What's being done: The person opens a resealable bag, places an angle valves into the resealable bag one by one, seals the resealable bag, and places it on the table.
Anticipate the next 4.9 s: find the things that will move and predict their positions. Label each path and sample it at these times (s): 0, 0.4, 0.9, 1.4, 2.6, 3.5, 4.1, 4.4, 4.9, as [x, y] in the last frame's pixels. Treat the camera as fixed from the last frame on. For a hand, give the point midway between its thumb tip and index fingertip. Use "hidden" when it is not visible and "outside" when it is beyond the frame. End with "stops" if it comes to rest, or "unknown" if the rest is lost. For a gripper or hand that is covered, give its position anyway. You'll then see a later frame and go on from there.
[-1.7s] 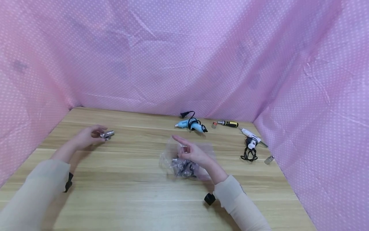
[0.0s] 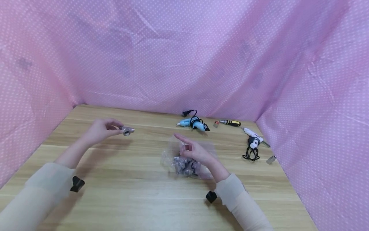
clear resealable plastic bag: [188, 160] [188, 161] [188, 160] [189, 161] [188, 161] [192, 157] [188, 154] [186, 150] [182, 142]
silver metal angle valve: [127, 130] [138, 137] [161, 148] [173, 153] [176, 155] hidden hidden hidden hidden
left hand: [119, 129] [131, 137] [155, 149] [167, 154] [169, 140] [172, 137] [169, 136] [169, 128] [164, 111]
right hand: [176, 145] [176, 144] [176, 144] [175, 144] [175, 146] [170, 166] [178, 167] [194, 157] [211, 131]

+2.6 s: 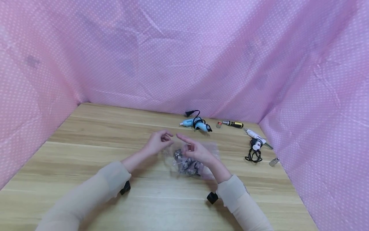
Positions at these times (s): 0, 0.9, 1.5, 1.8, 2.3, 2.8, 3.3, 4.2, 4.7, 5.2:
clear resealable plastic bag: [191, 161] [195, 157] [191, 154] [190, 150] [185, 141] [185, 142] [190, 141] [192, 145] stops
left hand: [171, 140] [175, 137] [172, 136] [172, 127] [169, 111] [166, 116] [170, 119] [179, 123] stops
right hand: [178, 146] [173, 165] [181, 166] [197, 157] [214, 131] [210, 121] [216, 120] [182, 124] [182, 124] [187, 125]

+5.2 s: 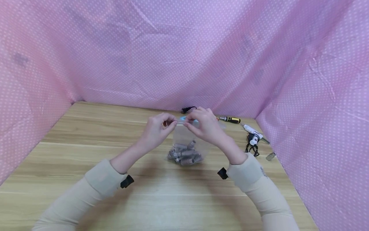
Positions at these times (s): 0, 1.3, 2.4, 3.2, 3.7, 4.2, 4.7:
clear resealable plastic bag: [188, 143] [185, 142] [178, 144] [177, 141] [179, 139] [180, 146] hidden
left hand: [174, 123] [170, 122] [155, 124] [159, 139] [164, 150] [161, 159] unknown
right hand: [183, 124] [195, 124] [207, 126] [206, 123] [207, 117] [205, 119] unknown

